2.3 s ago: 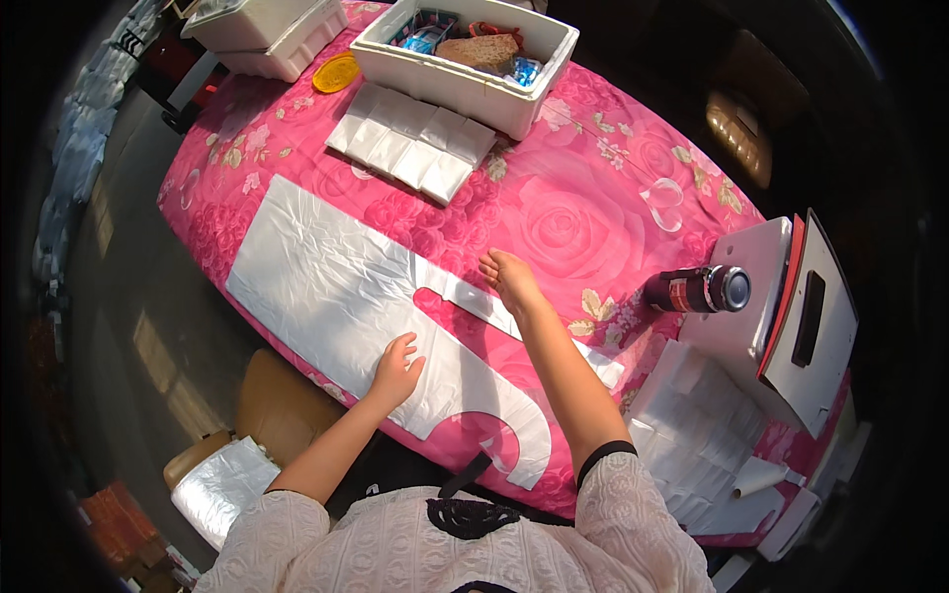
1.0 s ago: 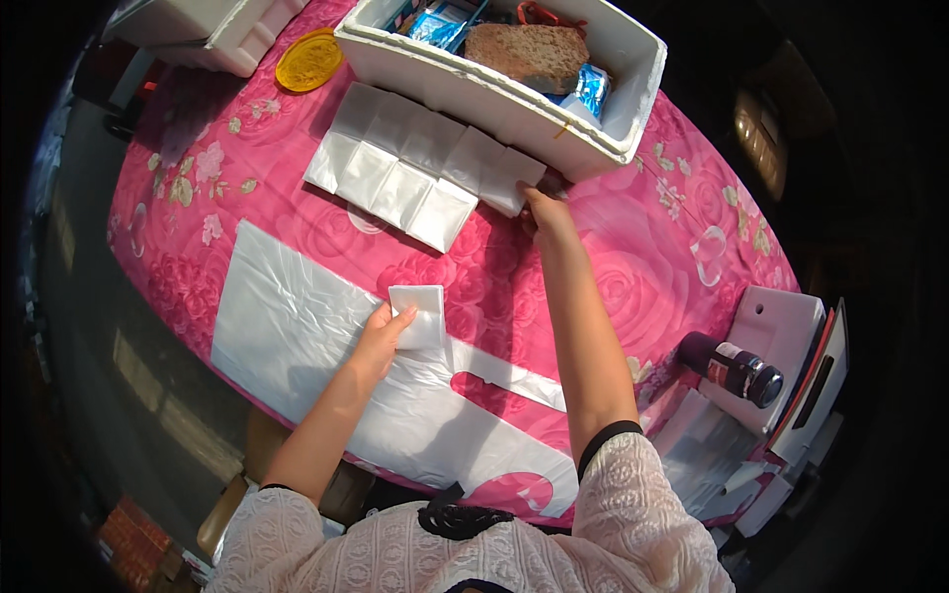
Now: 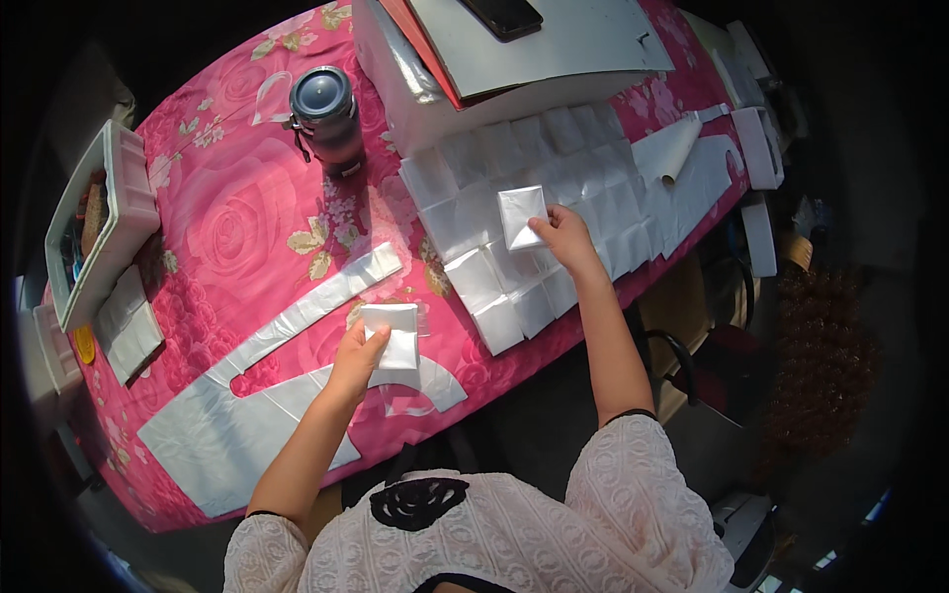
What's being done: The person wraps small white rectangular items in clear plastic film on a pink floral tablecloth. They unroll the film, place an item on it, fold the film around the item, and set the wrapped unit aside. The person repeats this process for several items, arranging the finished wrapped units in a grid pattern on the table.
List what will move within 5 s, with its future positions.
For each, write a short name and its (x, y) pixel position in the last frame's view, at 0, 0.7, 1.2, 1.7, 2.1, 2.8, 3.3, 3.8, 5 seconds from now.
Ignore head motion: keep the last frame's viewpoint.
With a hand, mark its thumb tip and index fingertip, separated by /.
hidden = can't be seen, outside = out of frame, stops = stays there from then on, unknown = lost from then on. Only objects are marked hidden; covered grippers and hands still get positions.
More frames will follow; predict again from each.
stack of folded white plastic packets: (390, 335) (448, 268) (473, 211) (489, 214) stops
stack of folded white plastic packets: (523, 216) (521, 197) (518, 193) (525, 198) stops
stack of folded white plastic packets: (139, 339) (139, 339) (139, 339) (139, 339) (139, 339) (139, 339) (143, 334) (139, 364) (246, 385)
stack of folded white plastic packets: (126, 295) (126, 295) (126, 295) (126, 295) (126, 295) (126, 295) (137, 285) (145, 322) (269, 359)
left hand: (385, 326)/(390, 320) (445, 261)/(445, 259) (478, 213)/(464, 211) (487, 216)/(445, 198) (332, 271)/(314, 257) (150, 356)/(141, 351) (170, 349)/(158, 344) (149, 358)/(149, 351) (246, 378)/(256, 361)
right hand: (528, 222)/(528, 216) (505, 229)/(518, 197) (508, 234)/(522, 202) (485, 245)/(496, 213) (418, 275)/(416, 242) (206, 308)/(207, 295) (147, 276)/(159, 276) (166, 351)/(173, 340) (278, 345)/(278, 344)

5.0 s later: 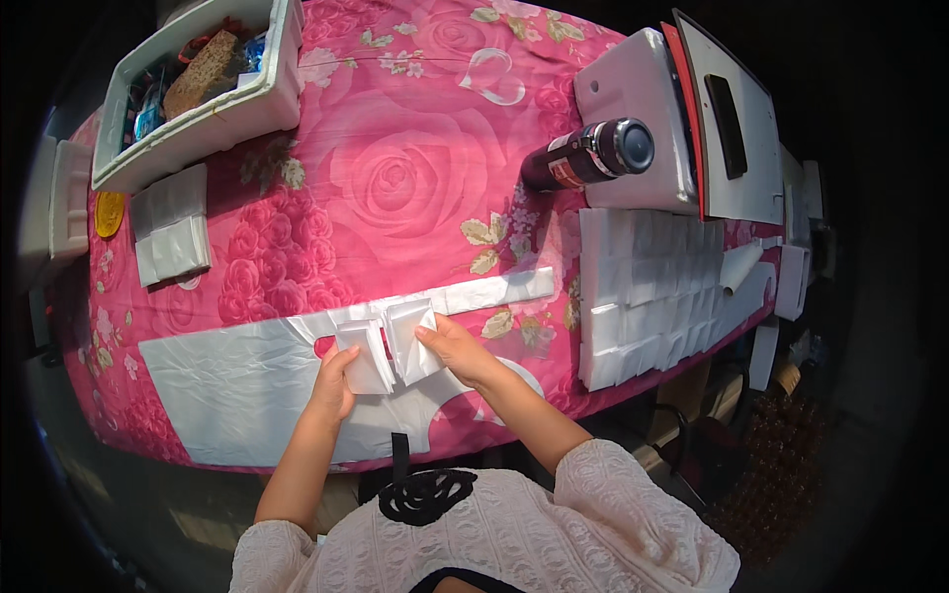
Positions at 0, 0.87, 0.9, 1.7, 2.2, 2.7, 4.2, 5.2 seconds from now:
stack of folded white plastic packets: (365, 357) (605, 232) stops
stack of folded white plastic packets: (412, 339) (582, 405) (584, 405) (607, 295) (599, 285) (609, 282) stops
stack of folded white plastic packets: (181, 248) (181, 248) (181, 248) (181, 248) (181, 248) (181, 248) (197, 237) (235, 353)
left hand: (357, 346)/(364, 328) (589, 218)/(573, 207) (595, 218)/(578, 207) (583, 284)/(577, 274) (573, 257)/(559, 257) (528, 268)/(506, 246) (174, 260)/(155, 246) (230, 346)/(246, 329)
right hand: (417, 325)/(405, 321) (577, 398)/(563, 390) (578, 398)/(565, 389) (596, 331)/(609, 308) (571, 349)/(576, 326) (534, 364)/(526, 356) (213, 236)/(220, 228) (203, 181)/(211, 187)

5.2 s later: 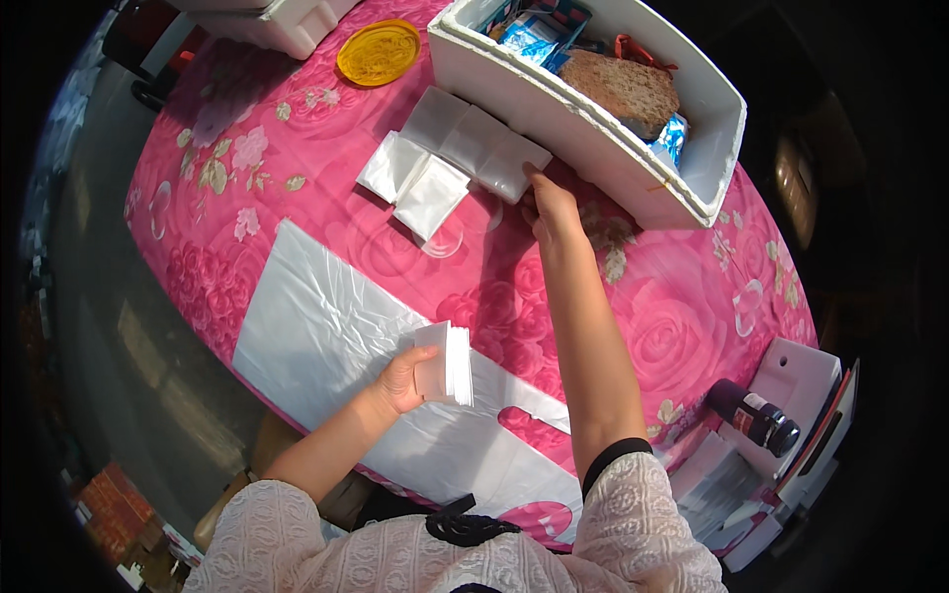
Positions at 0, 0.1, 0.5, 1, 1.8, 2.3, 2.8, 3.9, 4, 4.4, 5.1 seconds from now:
stack of folded white plastic packets: (442, 363) (444, 373) (487, 429) (640, 545) (681, 509) (687, 524) stops
stack of folded white plastic packets: (515, 166) (513, 165) (582, 398) (612, 557) (617, 576) (639, 568) (657, 548) (658, 541) stops
left hand: (433, 346)/(451, 337) (437, 359)/(455, 349) (452, 400)/(466, 384) (625, 525)/(622, 505) (674, 506)/(673, 485) (671, 531)/(672, 506) (650, 540)/(652, 530) (661, 540)/(655, 514) (662, 541)/(657, 515) (648, 533)/(655, 510) (665, 524)/(685, 525)
right hand: (526, 164)/(522, 175) (520, 163)/(521, 174) (584, 393)/(569, 382) (609, 554)/(604, 543) (610, 575)/(608, 566) (631, 566)/(631, 558) (642, 554)/(642, 545) (649, 543)/(645, 530) (648, 543)/(644, 528) (623, 558)/(647, 560) (648, 526)/(667, 533)

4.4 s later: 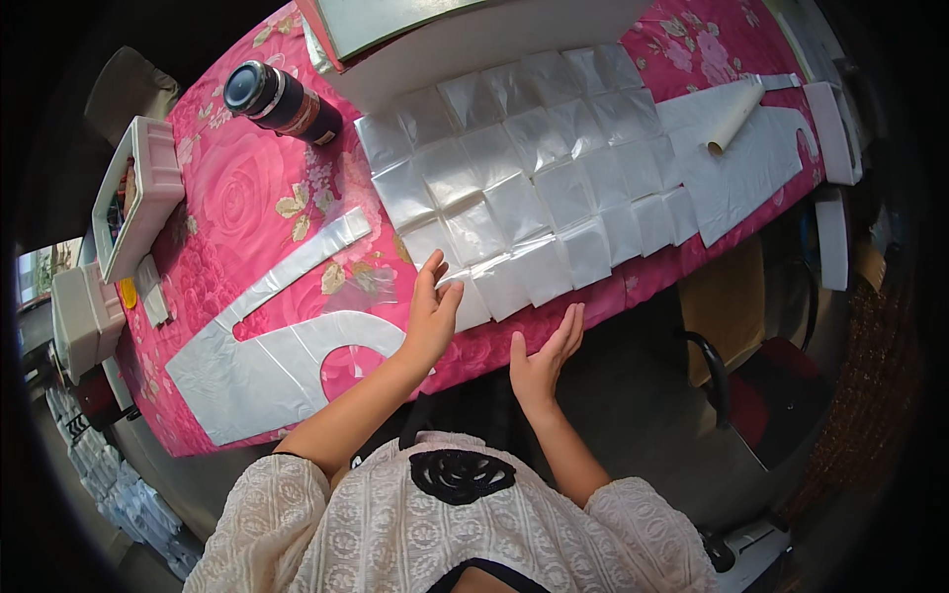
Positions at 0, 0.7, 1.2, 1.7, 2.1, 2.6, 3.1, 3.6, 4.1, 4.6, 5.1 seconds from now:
stack of folded white plastic packets: (148, 312) (148, 312) (148, 312) (148, 312) (148, 312) (167, 306) (178, 339) (394, 296) (481, 221) (478, 233) (478, 233)
stack of folded white plastic packets: (155, 304) (155, 304) (155, 304) (155, 304) (155, 304) (156, 307) (169, 323) (409, 418) (491, 434) (483, 386) (416, 260)
left hand: (457, 284)/(438, 253) (469, 250)/(494, 219) (468, 260)/(484, 221) (233, 332)/(218, 318) (161, 330)/(155, 328) (168, 302)/(169, 304) (182, 340)/(187, 331) (391, 293)/(395, 279) (481, 223)/(465, 218) (450, 332)/(451, 296) (415, 258)/(412, 246)
right hand: (519, 335)/(572, 305) (525, 266)/(559, 245) (520, 289)/(568, 271) (347, 357)/(339, 332) (194, 313)/(200, 301) (176, 292)/(183, 289) (200, 313)/(204, 311) (440, 404)/(435, 394) (506, 423)/(498, 411) (499, 369)/(491, 358) (458, 324)/(465, 298)

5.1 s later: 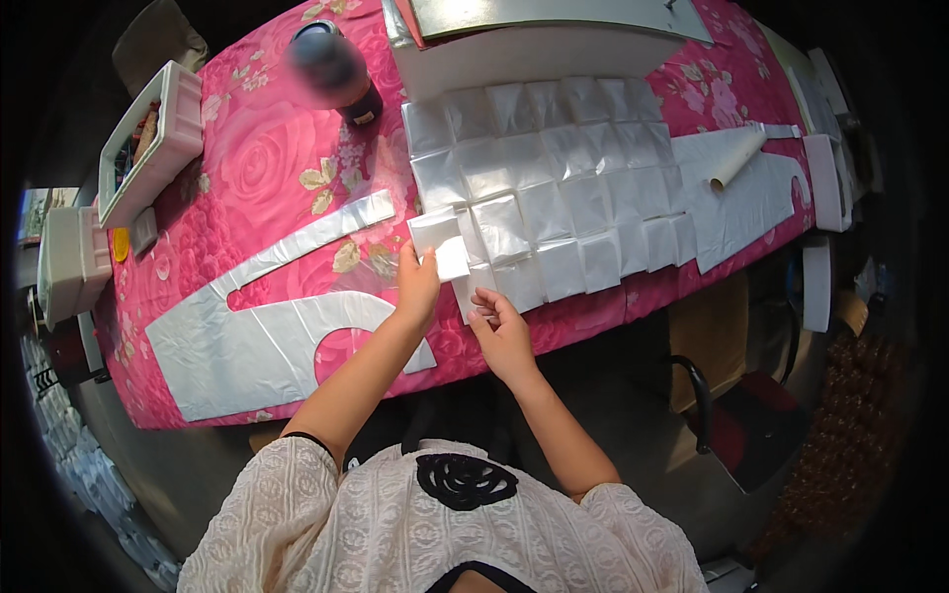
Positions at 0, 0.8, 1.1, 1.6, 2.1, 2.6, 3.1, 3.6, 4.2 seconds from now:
stack of folded white plastic packets: (440, 245) (463, 238) stops
stack of folded white plastic packets: (136, 239) (136, 239) (136, 239) (136, 239) (150, 233) (152, 270) (364, 347) (467, 314) (473, 300)
stack of folded white plastic packets: (148, 226) (148, 226) (148, 226) (148, 226) (150, 226) (158, 256) (406, 353) (522, 298) (520, 295)
left hand: (432, 248)/(429, 237) (454, 232)/(447, 225) (323, 253)/(315, 235) (148, 267)/(142, 265) (148, 233)/(153, 239) (158, 272)/(166, 269) (369, 347)/(377, 342) (460, 314)/(451, 305) (463, 300)/(449, 289)
right hand: (470, 313)/(479, 290) (461, 291)/(464, 276) (397, 334)/(396, 322) (191, 235)/(199, 230) (168, 217)/(174, 224) (179, 253)/(185, 256) (431, 357)/(429, 350) (529, 302)/(536, 287) (508, 346)/(514, 304)

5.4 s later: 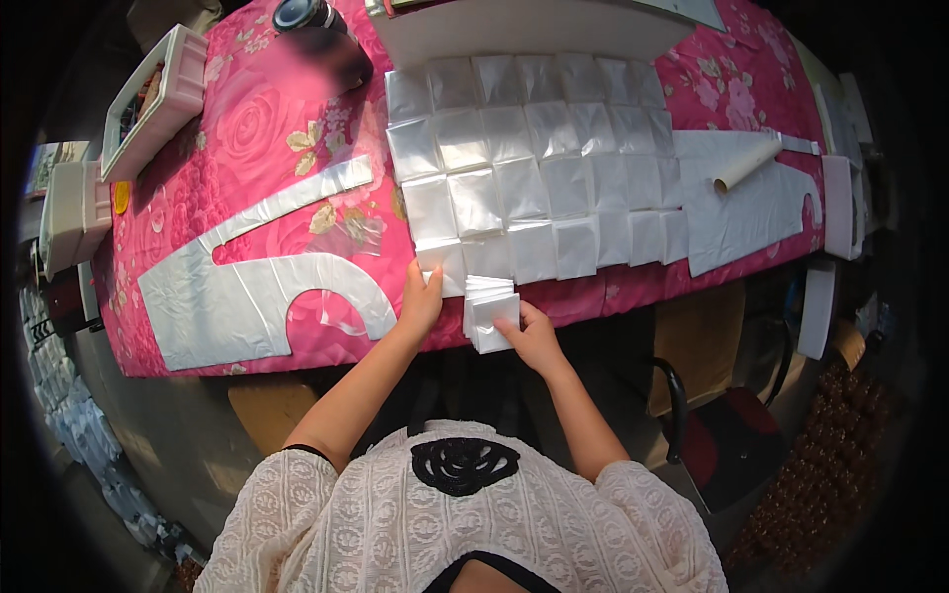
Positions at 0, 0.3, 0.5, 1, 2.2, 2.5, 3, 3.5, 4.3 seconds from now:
stack of folded white plastic packets: (491, 314) (487, 270) (487, 265) stops
black smartphone: outside outside outside outside outside outside outside (277, 220) (266, 239)
left hand: (437, 268)/(427, 257) (445, 267)/(430, 254) (464, 274)/(427, 251) (473, 269)/(416, 251) (410, 250)/(377, 237) (367, 211)/(338, 186) (407, 244)/(366, 219) (353, 332)/(318, 317) (340, 227)/(305, 191)
right hand: (496, 321)/(497, 313) (492, 275)/(505, 262) (489, 273)/(514, 249) (481, 325)/(505, 305) (506, 306)/(497, 306) (539, 130)/(561, 102) outside (323, 248)/(340, 152) (464, 93)/(482, 44)

